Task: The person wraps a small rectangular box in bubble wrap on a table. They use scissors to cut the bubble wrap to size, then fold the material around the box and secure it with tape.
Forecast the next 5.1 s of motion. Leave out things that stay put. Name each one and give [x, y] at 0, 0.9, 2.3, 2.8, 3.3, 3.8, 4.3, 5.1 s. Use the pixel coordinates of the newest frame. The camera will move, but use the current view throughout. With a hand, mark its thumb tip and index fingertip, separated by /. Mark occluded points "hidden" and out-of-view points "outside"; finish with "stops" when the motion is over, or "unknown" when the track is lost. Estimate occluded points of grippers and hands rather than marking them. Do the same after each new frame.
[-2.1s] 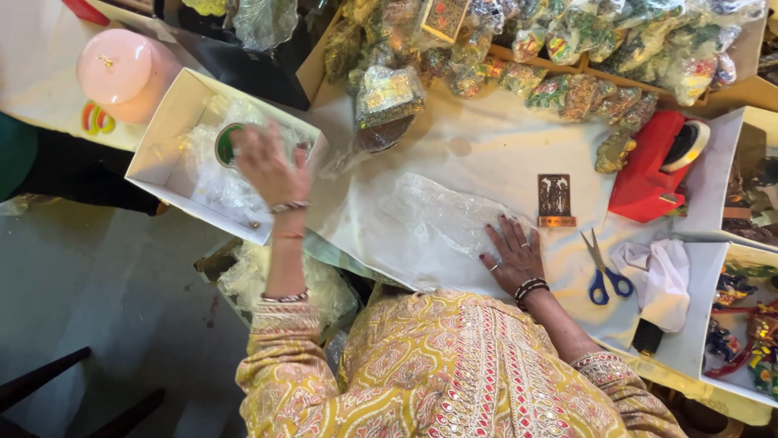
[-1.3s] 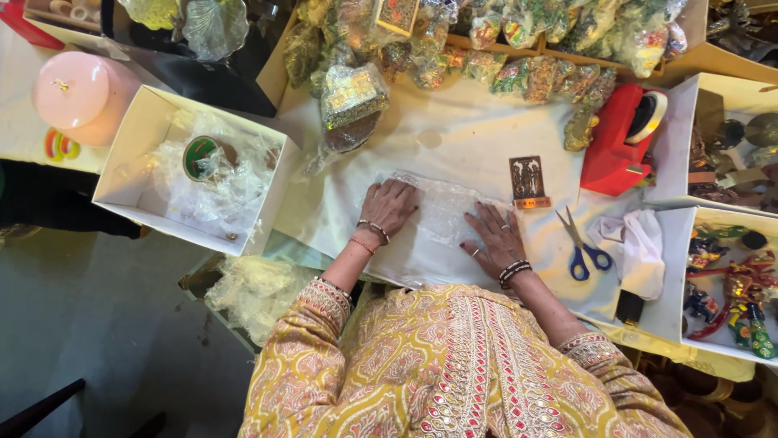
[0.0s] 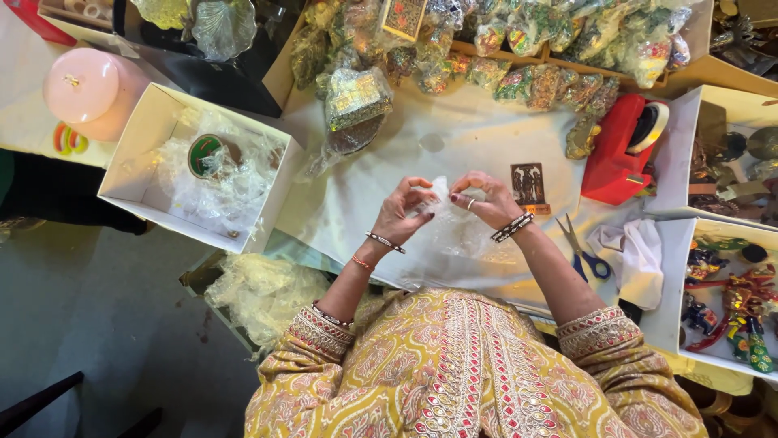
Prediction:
clear bubble wrap sheet: [447, 219] [436, 205] [421, 187] [409, 186] [403, 190] [393, 191] [396, 199] [390, 198]
blue-handled scissors: [579, 253] [579, 253] [583, 253] [548, 262] [475, 241] [473, 242] [474, 239] [489, 227]
left hand: [434, 214]/[429, 189] [426, 190]/[426, 179] [442, 194]/[445, 191] [433, 190]/[432, 192] [445, 199]/[445, 203] [432, 192]/[433, 197] [450, 218]/[452, 222] [443, 221]/[440, 222]
right hand: [453, 205]/[452, 195] [455, 208]/[456, 194] [577, 277]/[602, 263] [543, 283]/[544, 271] [474, 268]/[466, 248] [473, 271]/[468, 252] [476, 262]/[465, 247] [495, 253]/[504, 233]

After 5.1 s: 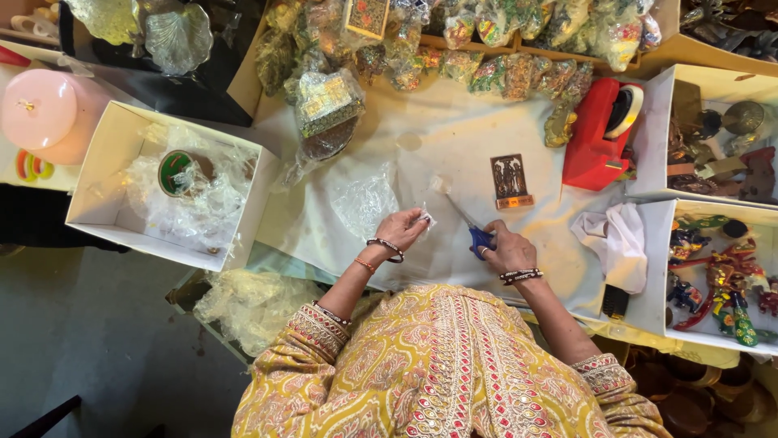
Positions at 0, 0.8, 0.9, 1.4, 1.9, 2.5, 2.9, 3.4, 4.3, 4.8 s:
clear bubble wrap sheet: [372, 203] [413, 233] [406, 243] [403, 248] [407, 248] [404, 223] [422, 213] [437, 219] [436, 221] [429, 218]
blue-handled scissors: [472, 226] [462, 223] [460, 225] [459, 228] [456, 225] [478, 237] [547, 255] stops
small clear plastic scrap: [440, 185] [438, 188] [419, 181] [312, 142] hidden hidden hidden hidden hidden hidden
left hand: [427, 222]/[425, 223] [443, 205]/[441, 200] [443, 208]/[444, 194] [333, 167]/[317, 142] [272, 169]/[265, 159] [406, 215]/[411, 208] [414, 195]/[418, 184] [421, 214]/[432, 200] [435, 201]/[436, 195] [424, 190]/[427, 189]
right hand: [481, 250]/[488, 229] [456, 241]/[456, 239] [457, 242]/[457, 241] [464, 240]/[465, 241] [464, 236]/[466, 239] [482, 248]/[487, 236] [507, 232]/[515, 225] [458, 203]/[454, 202] [463, 208]/[461, 203] [470, 213]/[465, 193]

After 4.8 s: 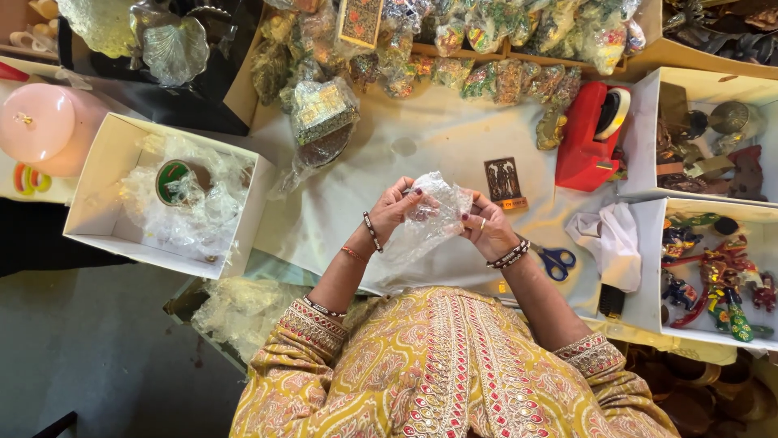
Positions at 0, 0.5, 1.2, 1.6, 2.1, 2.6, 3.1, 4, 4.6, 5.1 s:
clear bubble wrap sheet: [425, 219] [416, 204] [415, 198] [417, 194] [411, 210] stops
left hand: [420, 192]/[423, 191] [403, 184]/[396, 171] [419, 250]/[424, 213] [425, 246]/[423, 206] [384, 199]/[375, 179] [397, 182]/[390, 182] [377, 174]/[382, 175] [403, 218]/[402, 194] [391, 217]/[408, 197] [390, 210]/[391, 185]
right hand: [466, 214]/[461, 194] [467, 208]/[472, 205] [463, 192]/[482, 162] [417, 240]/[399, 225] [425, 239]/[431, 197] [426, 244]/[430, 197] [425, 243]/[430, 196] [421, 211]/[409, 193] [417, 221]/[405, 188] [424, 209]/[421, 201]

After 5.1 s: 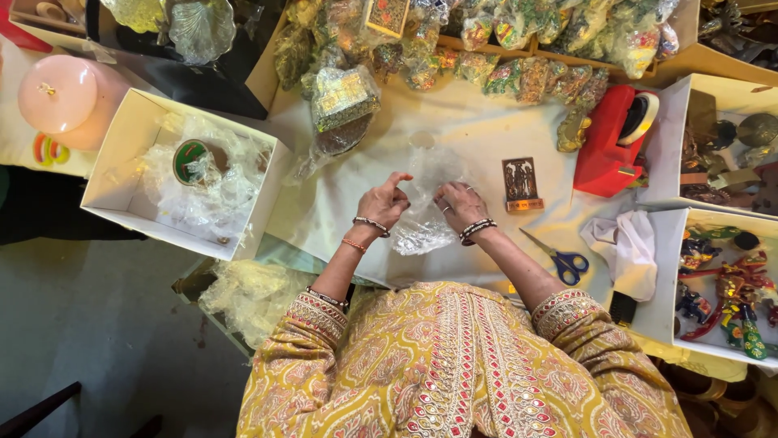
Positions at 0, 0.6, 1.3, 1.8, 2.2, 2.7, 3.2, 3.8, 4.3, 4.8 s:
clear bubble wrap sheet: [425, 207] [425, 213] [417, 209] [430, 204] [439, 201] [433, 189] [434, 196] [421, 202] [432, 211] [431, 199]
left hand: [405, 204]/[409, 179] [411, 213]/[410, 173] [382, 199]/[373, 178] [424, 210]/[420, 185] [439, 243]/[440, 200] [439, 242]/[434, 198] [427, 226]/[418, 187] [437, 234]/[418, 192] [447, 199]/[454, 175] [427, 185]/[435, 164]
right hand: [439, 204]/[437, 196] [425, 210]/[426, 207] [430, 223]/[441, 178] [429, 243]/[450, 184] [471, 192]/[488, 160] [440, 209]/[439, 196] [457, 216]/[455, 191] [436, 241]/[440, 199] [447, 246]/[450, 223] [447, 243]/[450, 221]

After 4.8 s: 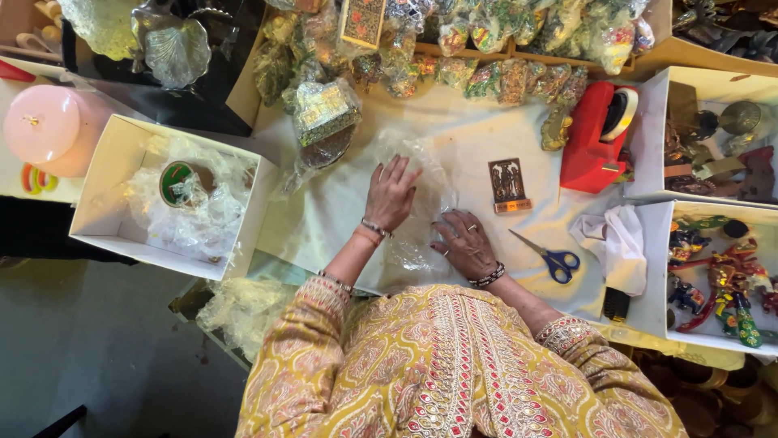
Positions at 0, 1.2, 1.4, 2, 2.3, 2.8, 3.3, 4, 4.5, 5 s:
clear bubble wrap sheet: [416, 204] [411, 205] [406, 208] [413, 206] [427, 204] [425, 207] [442, 201] [445, 222] stops
left hand: [411, 191]/[418, 169] [412, 241]/[412, 237] [406, 230]/[407, 223] [339, 186]/[372, 186] [383, 227]/[384, 195] [381, 228]/[378, 196] [415, 178]/[414, 175] [443, 208]/[444, 206] [433, 197]/[431, 196] [438, 196]/[433, 192]
right hand: [435, 246]/[436, 225] [425, 270]/[425, 228] [427, 248]/[425, 237] [468, 186]/[463, 185] [492, 170]/[495, 167] [428, 234]/[434, 194] [426, 238]/[430, 199] [459, 208]/[449, 198] [465, 198]/[467, 194] [465, 197]/[468, 201]

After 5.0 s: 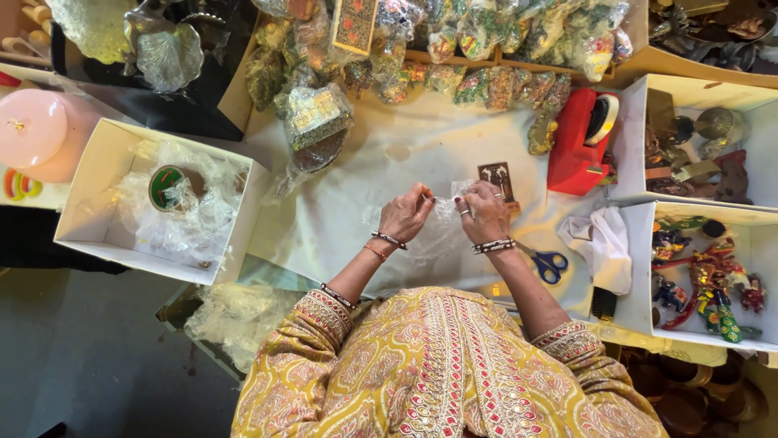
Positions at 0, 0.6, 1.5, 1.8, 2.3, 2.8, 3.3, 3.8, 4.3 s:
clear bubble wrap sheet: [442, 221] [441, 224] [428, 225] [426, 224] [419, 214] [408, 218] [417, 201] [419, 205] [416, 210]
left hand: [433, 200]/[428, 196] [431, 205]/[427, 201] [436, 206]/[432, 203] [435, 207]/[433, 207] [403, 189]/[395, 186] [353, 187]/[347, 176] [427, 264]/[426, 219] [420, 208]/[423, 181] [399, 188]/[397, 159]
right hand: [459, 201]/[462, 205] [471, 206]/[475, 204] [452, 200]/[451, 199] [454, 202]/[450, 199] [452, 199]/[454, 194] [429, 249]/[430, 208] [433, 206]/[428, 187] [420, 260]/[429, 204] [421, 259]/[426, 205]

